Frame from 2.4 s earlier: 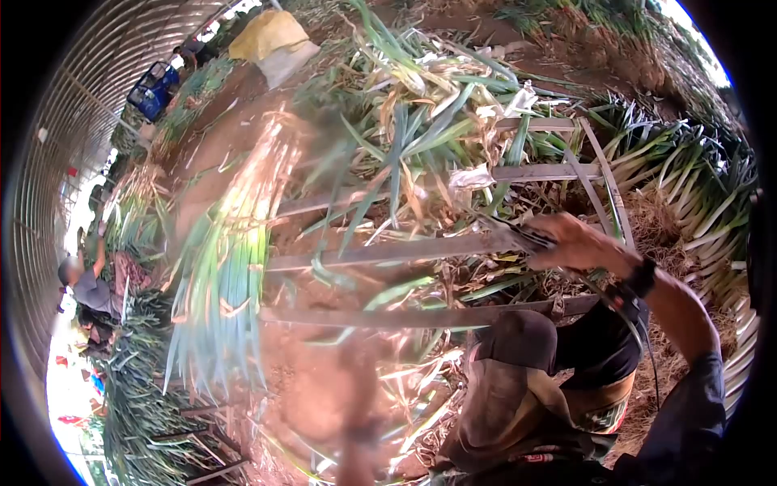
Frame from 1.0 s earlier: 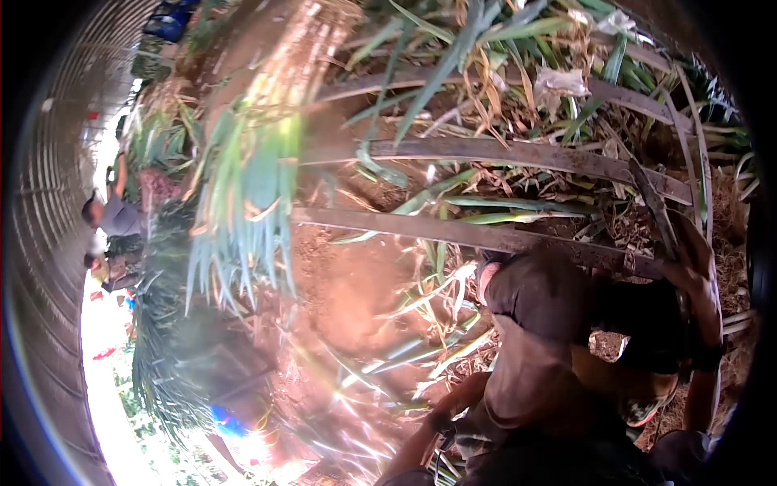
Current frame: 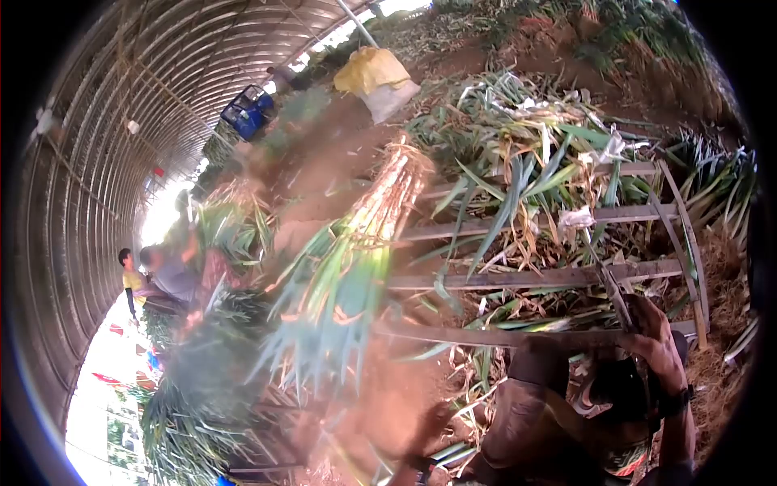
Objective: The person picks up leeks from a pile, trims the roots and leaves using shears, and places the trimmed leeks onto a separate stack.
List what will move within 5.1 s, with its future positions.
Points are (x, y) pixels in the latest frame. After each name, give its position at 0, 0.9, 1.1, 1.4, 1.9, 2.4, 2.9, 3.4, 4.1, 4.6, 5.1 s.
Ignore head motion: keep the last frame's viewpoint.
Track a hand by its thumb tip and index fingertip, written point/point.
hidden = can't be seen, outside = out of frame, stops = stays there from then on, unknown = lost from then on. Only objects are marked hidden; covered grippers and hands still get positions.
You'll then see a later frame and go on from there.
hand-held trimming tool with hose: (617, 300) (560, 253) (560, 252) (561, 255) (564, 259) (566, 262) (566, 260) (568, 258) (585, 268) (596, 277) (594, 289)
thick leek: hidden hidden hidden hidden (443, 264) (474, 276) stops
thick leek: hidden hidden hidden hidden hidden hidden hidden hidden (440, 272) (473, 282) (451, 278)
left hand: (469, 405)/(453, 383) (361, 249)/(336, 236) (355, 255)/(335, 236) (367, 253)/(360, 244) (444, 288)/(429, 271) (402, 258)/(381, 246) (406, 261)/(385, 247) (410, 266)/(400, 249) (443, 282)/(432, 271) (478, 299)/(464, 288) (434, 288)/(426, 281)
right hand: (628, 341)/(626, 299) (569, 297)/(571, 270) (567, 301)/(569, 274) (568, 304)/(568, 279) (573, 314)/(575, 293) (568, 315)/(573, 290) (570, 311)/(577, 278) (571, 301)/(588, 271) (596, 330)/(592, 300) (604, 322)/(607, 285) (593, 327)/(601, 290)

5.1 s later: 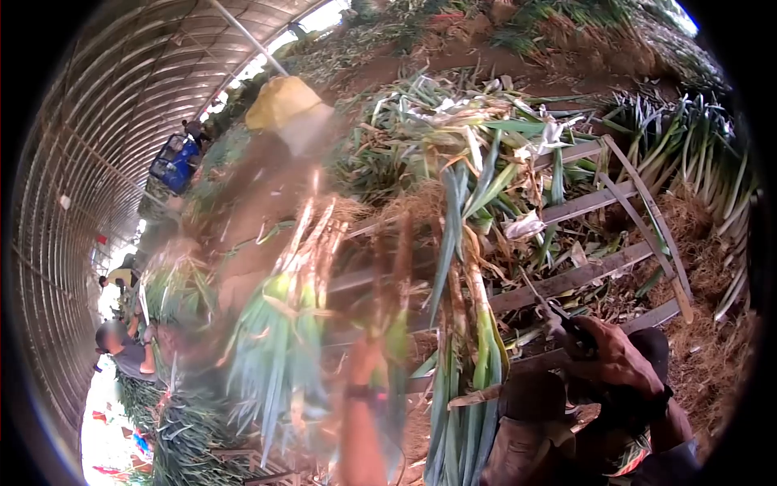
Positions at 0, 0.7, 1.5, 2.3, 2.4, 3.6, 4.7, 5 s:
hand-held trimming tool with hose: (563, 330) (568, 337) (580, 333) (576, 369) (576, 370) (527, 322) (549, 285) (597, 330)
thick leek: (484, 318) (484, 318) (492, 311) (493, 337) (502, 344) (490, 311) (544, 308) (559, 323)
thin leek: (376, 322) (361, 329) stops
left hand: (381, 340)/(371, 332) (468, 342)/(456, 331) (507, 307)/(498, 289) (490, 343)/(481, 328) (483, 327)/(470, 310) (488, 316)/(480, 310) (511, 309)/(491, 274) (529, 328)/(511, 315)
right hand: (569, 375)/(571, 326) (570, 380)/(575, 333) (584, 379)/(588, 331) (587, 408)/(575, 366) (589, 407)/(575, 366) (538, 351)/(535, 316) (556, 310)/(542, 290) (597, 367)/(592, 314)

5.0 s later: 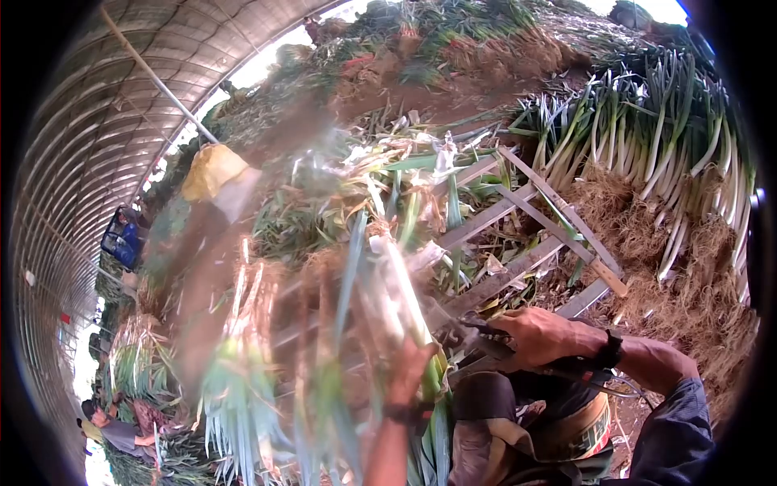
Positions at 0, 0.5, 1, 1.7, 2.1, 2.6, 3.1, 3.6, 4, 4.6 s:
hand-held trimming tool with hose: (483, 337) (488, 358) (479, 357) (438, 401) (428, 394) (411, 381) (383, 340) (375, 324) (432, 345) (464, 376)
medium leek: hidden hidden (367, 365) (375, 369) (374, 368) (374, 363) (376, 360) (380, 350) (398, 341) (401, 352)
left hand: (434, 347)/(420, 339) (434, 350)/(420, 341) (453, 360)/(448, 352) (389, 385)/(372, 369) (380, 385)/(370, 368) (372, 376)/(365, 367) (393, 368)/(379, 364) (403, 357)/(387, 358) (415, 366)/(400, 363) (430, 434)/(433, 430)
right hand: (491, 370)/(476, 324) (508, 384)/(497, 352) (492, 391)/(484, 350) (462, 424)/(449, 397) (447, 421)/(446, 389) (431, 407)/(427, 378) (406, 358)/(391, 333) (392, 338)/(393, 318) (448, 370)/(447, 346) (484, 402)/(483, 370)

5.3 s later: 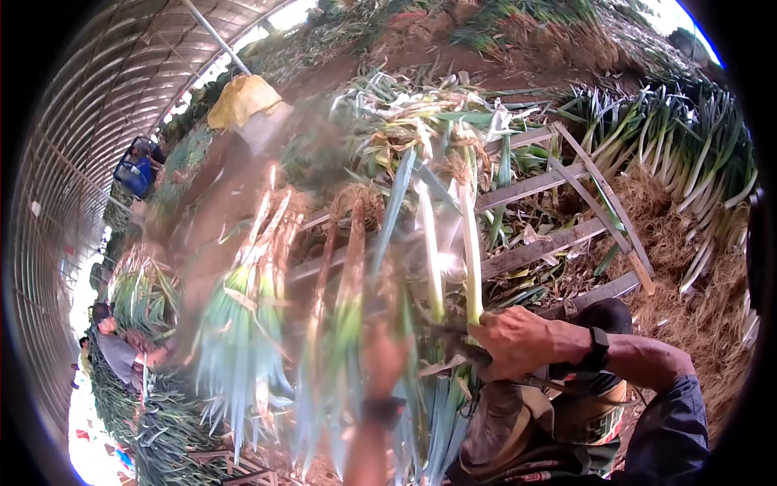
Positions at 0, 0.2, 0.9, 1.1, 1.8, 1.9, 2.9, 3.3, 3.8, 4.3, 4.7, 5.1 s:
hand-held trimming tool with hose: (461, 343) (457, 340) (442, 326) (447, 334) (431, 350) (429, 344) (396, 264) (409, 266) (463, 346) (446, 341) (429, 302) (423, 317)
slender leek: (393, 318) (395, 319) (390, 314) (389, 312) (385, 327) (386, 325) (382, 313) (382, 304) (392, 317) (404, 333) (408, 332) (420, 304)
torn leek leaf: hidden hidden (373, 187) (377, 159) (396, 160) stops
left hand: (408, 339)/(381, 321) (410, 341)/(371, 319) (318, 207)/(338, 181) (328, 241)/(331, 233) (398, 341)/(387, 335) (399, 339)/(387, 331) (406, 331)/(389, 321) (399, 324)/(396, 320) (399, 335)/(394, 323) (418, 360)/(407, 350) (420, 351)/(408, 346) (431, 334)/(415, 324)
right hand: (487, 373)/(485, 338) (480, 369)/(480, 335) (462, 362)/(461, 331) (463, 363)/(465, 333) (449, 374)/(448, 343) (446, 367)/(444, 336) (416, 284)/(395, 255) (427, 289)/(410, 264) (487, 370)/(479, 342) (465, 364)/(464, 330) (449, 326)/(431, 294) (445, 345)/(435, 307)

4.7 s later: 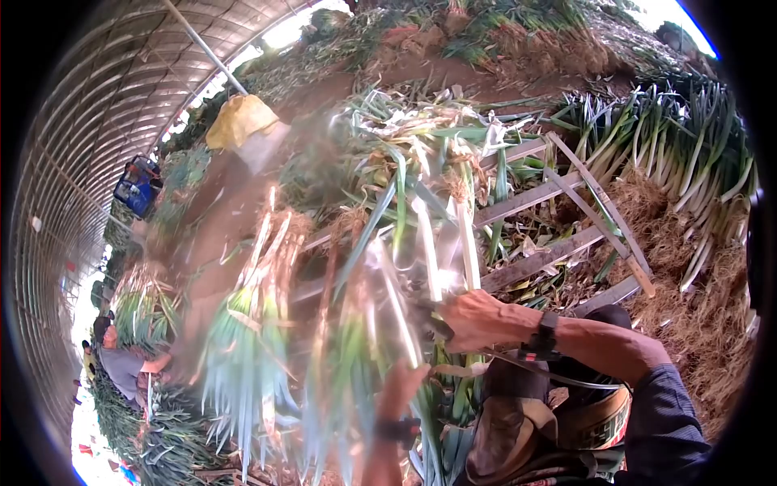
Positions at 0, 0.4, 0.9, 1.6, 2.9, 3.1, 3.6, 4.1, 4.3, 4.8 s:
hand-held trimming tool with hose: (431, 320) (426, 335) (415, 363) (397, 321) (401, 301) (403, 315) (403, 307) (390, 284) (397, 299) (408, 320)
slender leek: (412, 350) (423, 322) (405, 331) stops
thick leek: (352, 326) (352, 326) (351, 326) (352, 309) (359, 325) (359, 324) (358, 318) (359, 316) (367, 315) (380, 342)
left hand: (424, 368)/(412, 362) (434, 350)/(418, 340) (356, 356)/(332, 342) (346, 305)/(339, 294) (364, 333)/(353, 326) (360, 330)/(352, 325) (315, 285)/(303, 272) (372, 320)/(356, 313) (377, 324)/(365, 316) (387, 360)/(373, 350)
right hand: (452, 342)/(433, 312) (448, 361)/(437, 324) (438, 389)/(432, 361) (416, 336)/(395, 315) (417, 314)/(397, 294) (421, 332)/(403, 315) (420, 323)/(398, 304) (411, 301)/(405, 291) (420, 317)/(409, 308) (430, 336)/(405, 320)

